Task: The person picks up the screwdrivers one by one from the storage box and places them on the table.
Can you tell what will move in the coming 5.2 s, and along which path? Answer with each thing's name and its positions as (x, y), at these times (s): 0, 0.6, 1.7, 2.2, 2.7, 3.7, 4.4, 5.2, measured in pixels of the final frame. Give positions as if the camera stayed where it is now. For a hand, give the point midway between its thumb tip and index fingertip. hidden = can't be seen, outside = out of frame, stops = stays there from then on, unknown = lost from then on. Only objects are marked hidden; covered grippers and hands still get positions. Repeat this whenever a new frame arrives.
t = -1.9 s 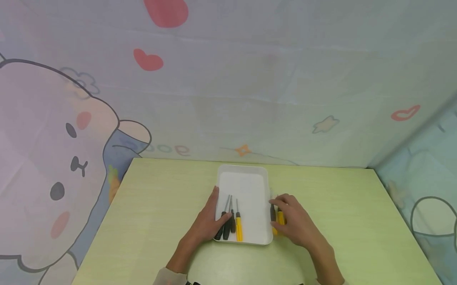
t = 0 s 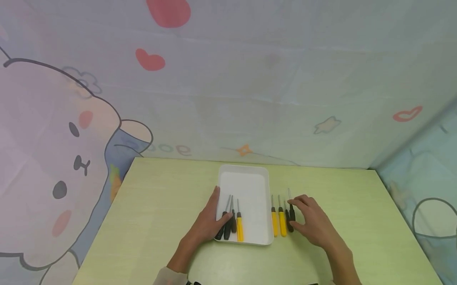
small black screwdriver: (291, 211) (295, 212) (296, 217) stops
right hand: (284, 208) (287, 209) (288, 215) (288, 218) (288, 219) (288, 213) (282, 203) (265, 200)

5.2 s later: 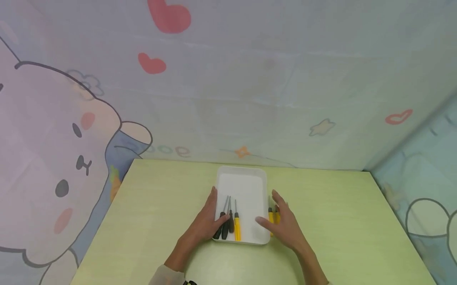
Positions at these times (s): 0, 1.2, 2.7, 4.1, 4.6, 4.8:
left hand: (221, 198) (215, 199) (230, 219) stops
right hand: (262, 200) (250, 203) (250, 204) (257, 204) stops

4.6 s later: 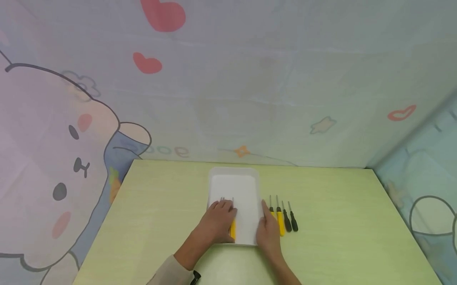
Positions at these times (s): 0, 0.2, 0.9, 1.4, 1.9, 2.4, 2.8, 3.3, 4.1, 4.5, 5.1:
yellow-handled screwdriver: (233, 225) (234, 224) (233, 223) (233, 224) (233, 223) (233, 224) (234, 222) (230, 218) (223, 216) (219, 214) (210, 210)
left hand: (232, 221) (233, 221) (233, 221) (233, 220) (234, 220) (234, 220) (235, 219) (232, 216) (225, 213) (221, 212) (212, 206)

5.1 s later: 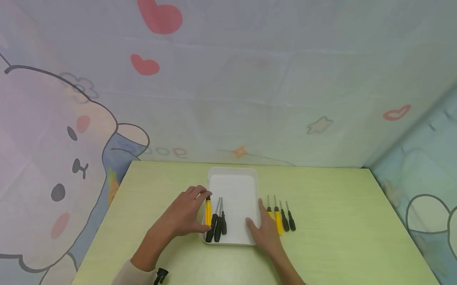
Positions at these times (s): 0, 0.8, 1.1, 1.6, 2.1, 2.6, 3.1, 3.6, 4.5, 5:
yellow-handled screwdriver: (208, 210) (199, 209) (197, 210) (197, 216) stops
left hand: (210, 206) (201, 205) (200, 206) (199, 212) stops

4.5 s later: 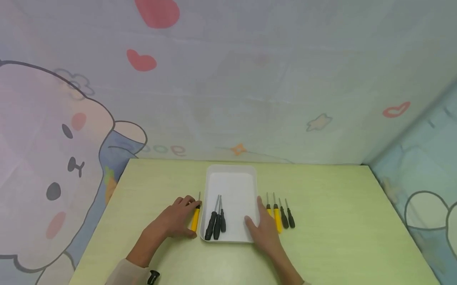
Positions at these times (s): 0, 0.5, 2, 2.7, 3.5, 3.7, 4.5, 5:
left hand: (199, 215) (200, 213) (205, 202) (213, 204) (220, 209) (222, 210) (225, 215) (225, 216)

